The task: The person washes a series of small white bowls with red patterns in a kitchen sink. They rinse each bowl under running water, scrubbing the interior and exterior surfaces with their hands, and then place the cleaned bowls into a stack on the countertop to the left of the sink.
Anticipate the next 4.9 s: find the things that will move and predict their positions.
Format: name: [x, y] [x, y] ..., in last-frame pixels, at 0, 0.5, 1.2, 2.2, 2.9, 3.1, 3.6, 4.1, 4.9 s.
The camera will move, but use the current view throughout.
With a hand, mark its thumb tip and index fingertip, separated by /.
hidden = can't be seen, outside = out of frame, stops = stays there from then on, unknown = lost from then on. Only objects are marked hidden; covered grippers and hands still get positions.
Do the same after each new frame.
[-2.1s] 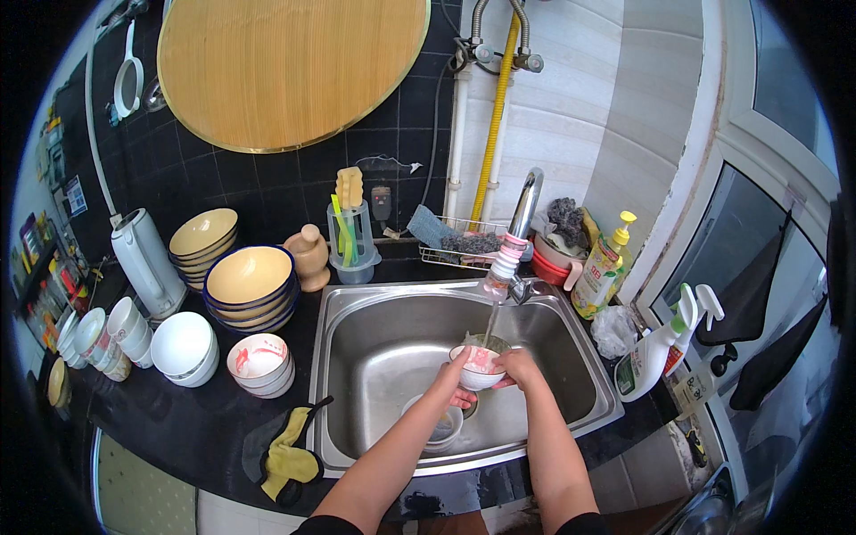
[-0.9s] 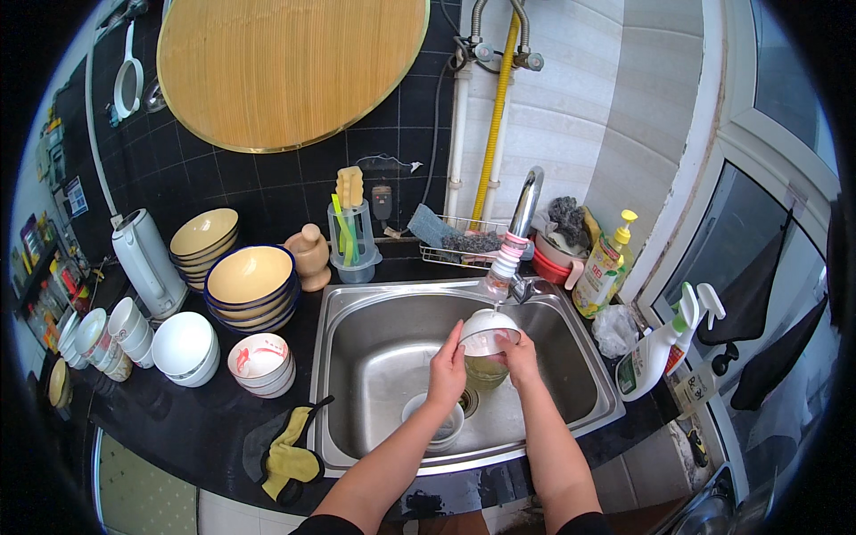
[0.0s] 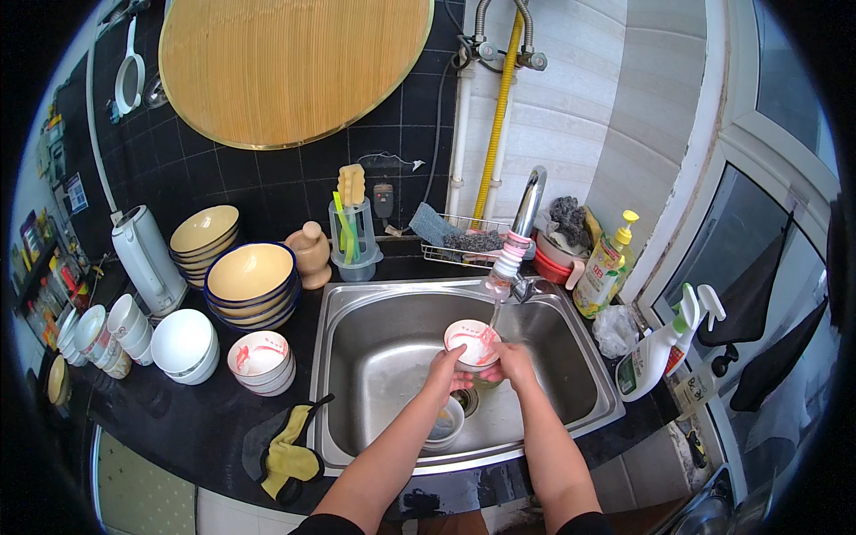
white bowl with red pattern inside: [472, 345] [458, 328] [362, 328] [258, 351] stops
left hand: [462, 348]/[463, 353] [443, 345]/[432, 312] [337, 329]/[330, 309] [241, 354]/[231, 344] [234, 353]/[240, 352] [220, 343]/[219, 346] [347, 381]/[346, 379] [403, 418]/[396, 419] [411, 410]/[407, 414]
right hand: [491, 344]/[486, 351] [501, 333]/[498, 334] [484, 350]/[485, 344] [482, 354]/[482, 348] [479, 359]/[478, 354] [454, 374]/[455, 373] [452, 406]/[448, 398] [448, 400]/[441, 387] [451, 399]/[448, 387]

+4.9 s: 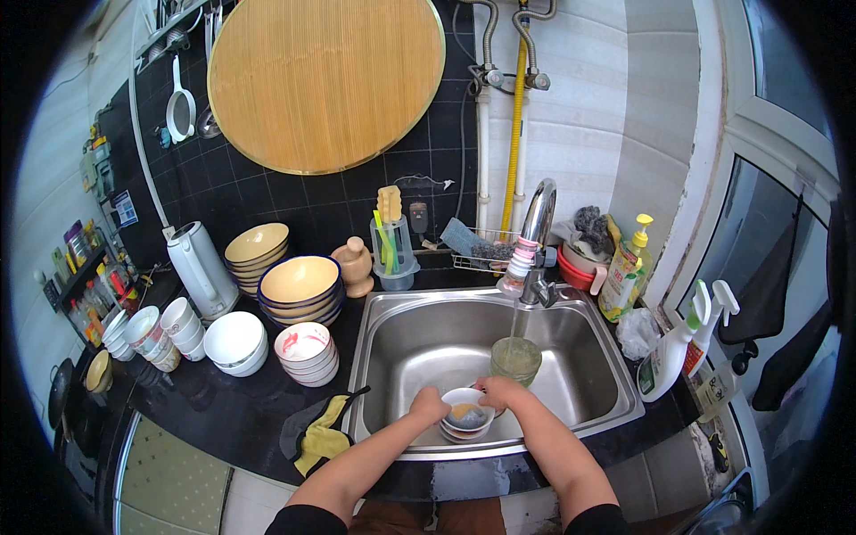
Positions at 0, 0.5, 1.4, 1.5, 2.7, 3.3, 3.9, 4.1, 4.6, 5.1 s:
white bowl with red pattern outside: [467, 411] [459, 409] [512, 341] [517, 341] [504, 356] [503, 340] [487, 344] [468, 335] [481, 333] [497, 342]
grey scrubbing cloth: [468, 419] [462, 417] hidden hidden [499, 331] [495, 325] [491, 319] [476, 326] [511, 320] [518, 320]
left hand: [442, 409]/[438, 413] [441, 416]/[440, 416] [470, 361]/[471, 366] [478, 355]/[481, 361] [512, 372]/[512, 363] [508, 361]/[505, 349] [498, 354]/[499, 344] [476, 346]/[478, 334] [475, 339]/[477, 330] [490, 348]/[494, 337]
right hand: [480, 400]/[478, 389] [464, 432]/[459, 425] [538, 329]/[527, 327] [544, 329]/[531, 325] [506, 338]/[509, 334] [527, 327]/[516, 325] [503, 336]/[498, 323] [482, 353]/[473, 338] [510, 337]/[509, 329] [524, 330]/[518, 326]

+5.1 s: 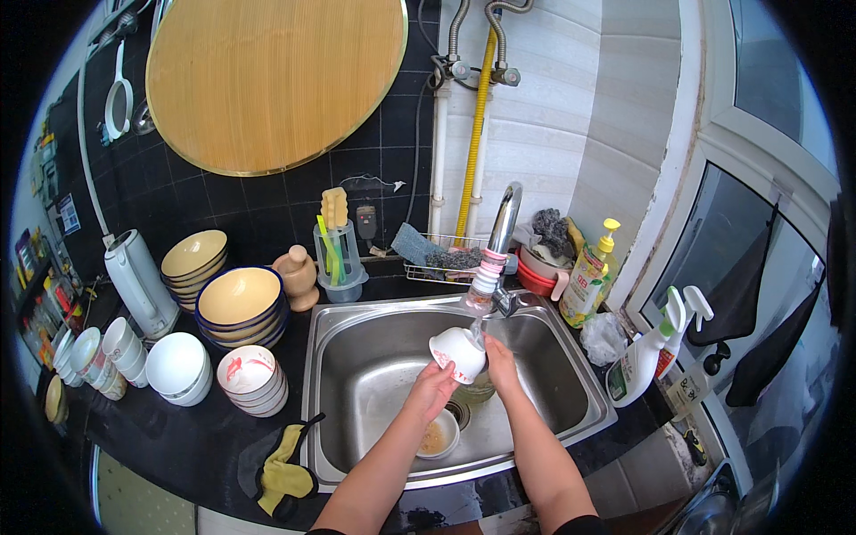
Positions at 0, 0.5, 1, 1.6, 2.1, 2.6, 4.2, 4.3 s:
white bowl with red pattern outside: [457, 354] [468, 354] [469, 356] [454, 352] [456, 358] [453, 362] [465, 374] [463, 373]
grey scrubbing cloth: [479, 330] hidden hidden hidden [498, 362] stops
left hand: [451, 363]/[454, 350] [455, 367]/[462, 352] [444, 358]/[462, 353] [431, 354]/[438, 361] [436, 355]/[431, 358] [437, 362]/[429, 353] [451, 380]/[439, 352] [450, 380]/[440, 354]
right hand: [485, 340]/[477, 336] [494, 342]/[478, 343] [497, 336]/[486, 338] [468, 353]/[460, 349] [454, 387]/[444, 367] [469, 363]/[479, 350] stops

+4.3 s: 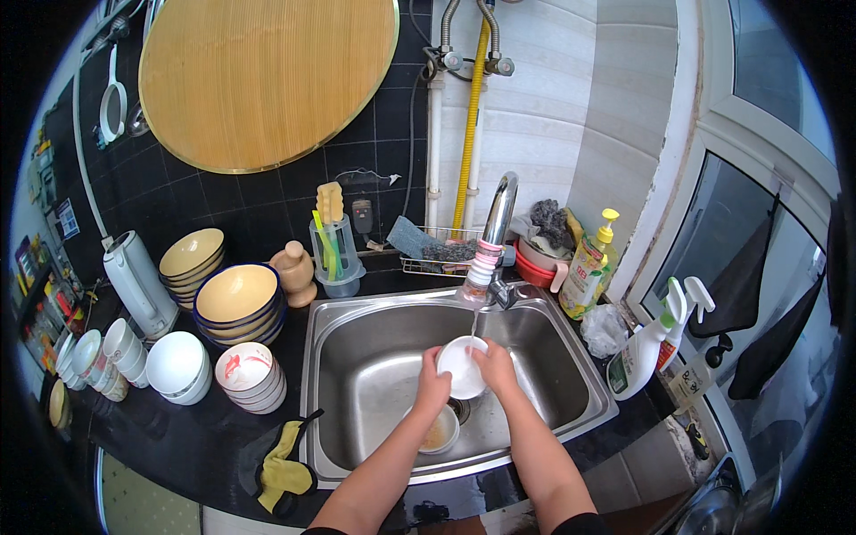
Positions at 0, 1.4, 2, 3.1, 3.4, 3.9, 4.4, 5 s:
white bowl with red pattern outside: [463, 366] [468, 362] [487, 335] [461, 349] [461, 361] [467, 365] [466, 365] [426, 354]
left hand: [449, 373]/[439, 348] [446, 363]/[443, 335] [472, 367]/[452, 330] [453, 364]/[447, 356] [443, 364]/[440, 349] [455, 361]/[452, 367] [452, 370]/[441, 340] [408, 373]/[410, 336]
right hand: [471, 350]/[481, 345] [472, 360]/[470, 365] [497, 338]/[491, 335] [485, 348]/[485, 353] [467, 373]/[475, 374] [482, 361]/[486, 364] [466, 361]/[465, 361] [458, 363]/[454, 364]

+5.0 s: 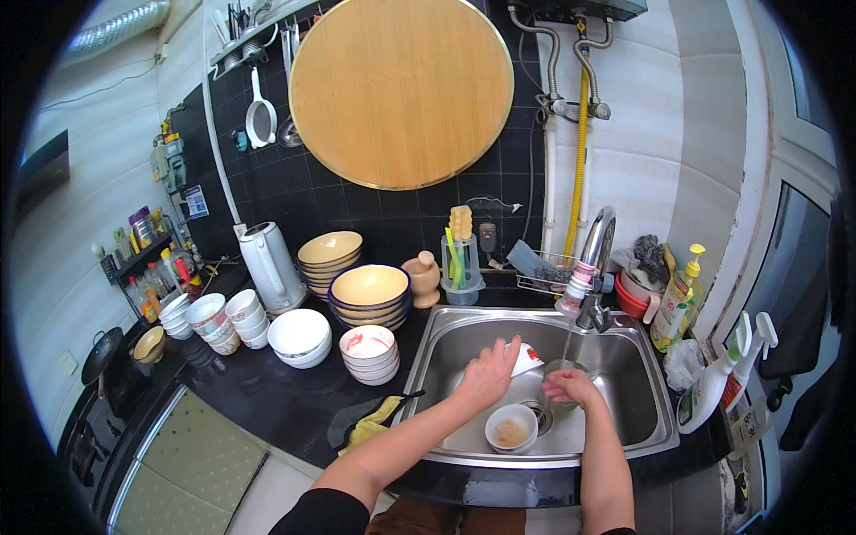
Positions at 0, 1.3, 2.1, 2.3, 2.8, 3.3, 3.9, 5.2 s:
white bowl with red pattern outside: [524, 358] [370, 338] stops
white bowl with red pattern outside: [511, 429] [511, 429] [513, 426] [510, 415] [559, 355] [573, 348] [569, 344] [554, 376]
left hand: [506, 371]/[514, 339] [350, 339]/[341, 337] [459, 360]/[460, 349] [480, 382]/[479, 374] [528, 378]/[523, 373] [549, 365]/[550, 356] [548, 363]/[552, 359] [544, 393]/[542, 385]
right hand: [551, 377]/[547, 378] [550, 388]/[549, 388] [533, 417]/[522, 407] [530, 412]/[523, 406] [571, 373]/[569, 377] [575, 369]/[575, 377] [578, 363]/[573, 373] [570, 381]/[581, 372]

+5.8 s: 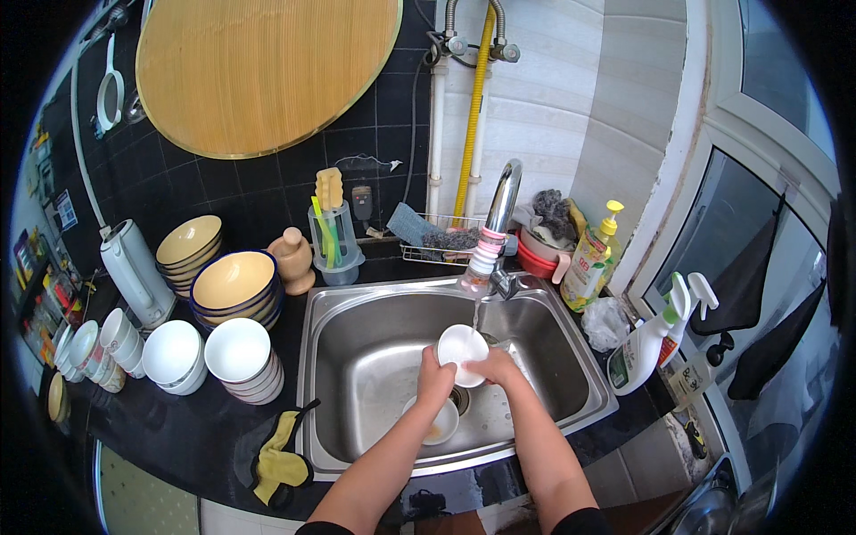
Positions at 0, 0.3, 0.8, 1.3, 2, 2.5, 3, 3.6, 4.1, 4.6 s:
white bowl with red pattern outside: [463, 354] [461, 347] [472, 366] [455, 351] [477, 327] [474, 324] [468, 331] [455, 348] [471, 346] [468, 338]
left hand: [453, 364]/[433, 346] [458, 365]/[437, 344] [461, 379]/[459, 365] [443, 363]/[438, 347] [452, 351]/[444, 326] [451, 348]/[442, 326] [456, 352]/[447, 336] [438, 349]/[436, 351] [451, 345]/[452, 345] [445, 342]/[448, 338]
right hand: [465, 367]/[474, 363] [464, 363]/[471, 367] [469, 350]/[482, 341] [471, 353]/[471, 356] [495, 330]/[495, 313] [496, 332]/[496, 307] [478, 342]/[475, 343] [461, 368]/[458, 361] [458, 356]/[454, 348] [470, 366]/[477, 366]

